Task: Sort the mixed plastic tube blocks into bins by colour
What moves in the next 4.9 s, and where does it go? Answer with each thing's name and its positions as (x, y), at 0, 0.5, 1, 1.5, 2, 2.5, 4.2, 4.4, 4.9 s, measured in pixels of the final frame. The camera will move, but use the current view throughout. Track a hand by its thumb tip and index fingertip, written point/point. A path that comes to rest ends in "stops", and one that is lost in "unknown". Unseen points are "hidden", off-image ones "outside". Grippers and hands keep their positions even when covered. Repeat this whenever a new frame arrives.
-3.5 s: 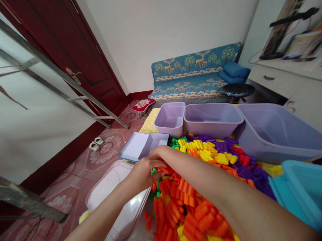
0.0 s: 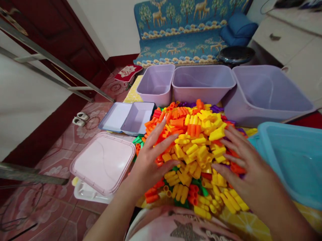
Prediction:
pile of mixed plastic tube blocks: (191, 151) (194, 154) (193, 155) (193, 152) (191, 138) (186, 145) (196, 146) (195, 147) (195, 144)
left hand: (176, 159)/(176, 137) (146, 198)/(147, 178) (166, 197)/(171, 179) (187, 197)/(187, 169) (182, 143)/(190, 119) (163, 130)/(163, 118) (165, 195)/(170, 165) (168, 192)/(171, 162) (176, 187)/(175, 156)

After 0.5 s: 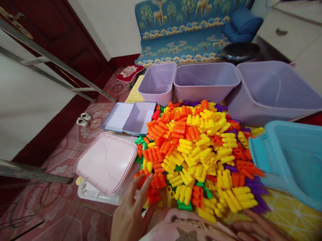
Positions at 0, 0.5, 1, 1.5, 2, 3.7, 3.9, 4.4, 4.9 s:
pile of mixed plastic tube blocks: (196, 154) (196, 155) (195, 152) (193, 138) (188, 145) (199, 146) (197, 147) (198, 144) (196, 140)
left hand: (148, 198)/(149, 178) (168, 197)/(173, 179) (190, 198)/(190, 170) (184, 143)/(192, 118) (164, 130)/(164, 118) (167, 196)/(172, 165) (170, 192)/(173, 162) (178, 188)/(178, 156) (192, 168)/(179, 133)

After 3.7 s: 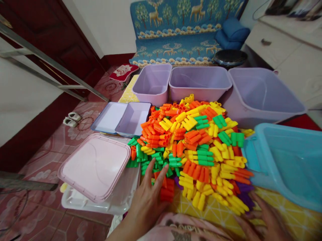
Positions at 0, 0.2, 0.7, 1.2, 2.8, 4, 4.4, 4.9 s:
pile of mixed plastic tube blocks: (194, 147) (192, 148) (193, 145) (191, 141) (192, 144) stops
left hand: (162, 199)/(167, 167) (165, 195)/(168, 164) (173, 190)/(173, 158) (187, 170)/(174, 134) (175, 150)/(166, 124) (177, 148)/(173, 122) (148, 179)/(156, 153) (163, 169)/(166, 140)

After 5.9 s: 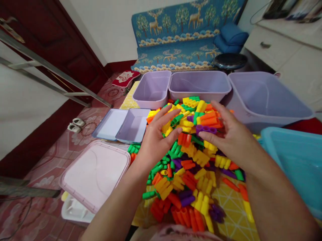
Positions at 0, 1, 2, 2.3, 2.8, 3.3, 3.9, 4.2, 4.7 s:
pile of mixed plastic tube blocks: (192, 147) (193, 151) (192, 138) (194, 140) (195, 143) (195, 148) stops
clear whitish lid: (99, 202) (99, 202) (99, 202) (99, 202) (99, 202) (100, 198) (104, 202) (115, 197) (118, 194)
left hand: (184, 130)/(183, 111) (171, 212)/(178, 180) (179, 122)/(176, 97) (151, 121)/(149, 106) (141, 132)/(140, 123) (140, 134)/(139, 124) (145, 137)/(145, 127) (150, 146)/(151, 135) (129, 171)/(130, 156)
right hand: (199, 131)/(209, 101) (208, 218)/(200, 187) (205, 120)/(217, 92) (171, 152)/(164, 151) (129, 170)/(127, 156) (164, 145)/(164, 147) (143, 181)/(142, 179) (157, 160)/(153, 154) (154, 173)/(150, 169)

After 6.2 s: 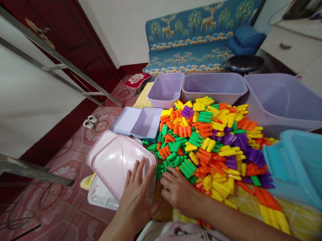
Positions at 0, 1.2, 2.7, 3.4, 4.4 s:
pile of mixed plastic tube blocks: (209, 147) (209, 148) (208, 145) (202, 141) (205, 144)
clear whitish lid: (120, 187) (114, 189) (113, 182) hidden hidden
left hand: (149, 196)/(154, 165) (155, 197)/(167, 175) (197, 134)/(196, 108) (197, 124)/(198, 107) (195, 130)/(199, 118)
right hand: (165, 196)/(166, 195) (172, 156)/(172, 158) (205, 146)/(209, 125) (206, 119)/(212, 107) (217, 122)/(214, 117)

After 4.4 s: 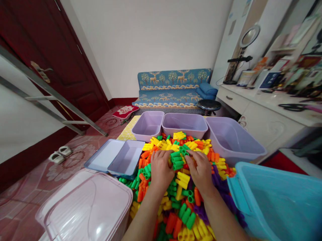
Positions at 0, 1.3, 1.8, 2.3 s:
left hand: (171, 164)/(174, 153) (167, 167)/(170, 159) (187, 199)/(186, 171) (174, 172)/(169, 155)
right hand: (187, 157)/(185, 152) (197, 167)/(200, 157) (193, 167)/(194, 159) (192, 169)/(193, 161)

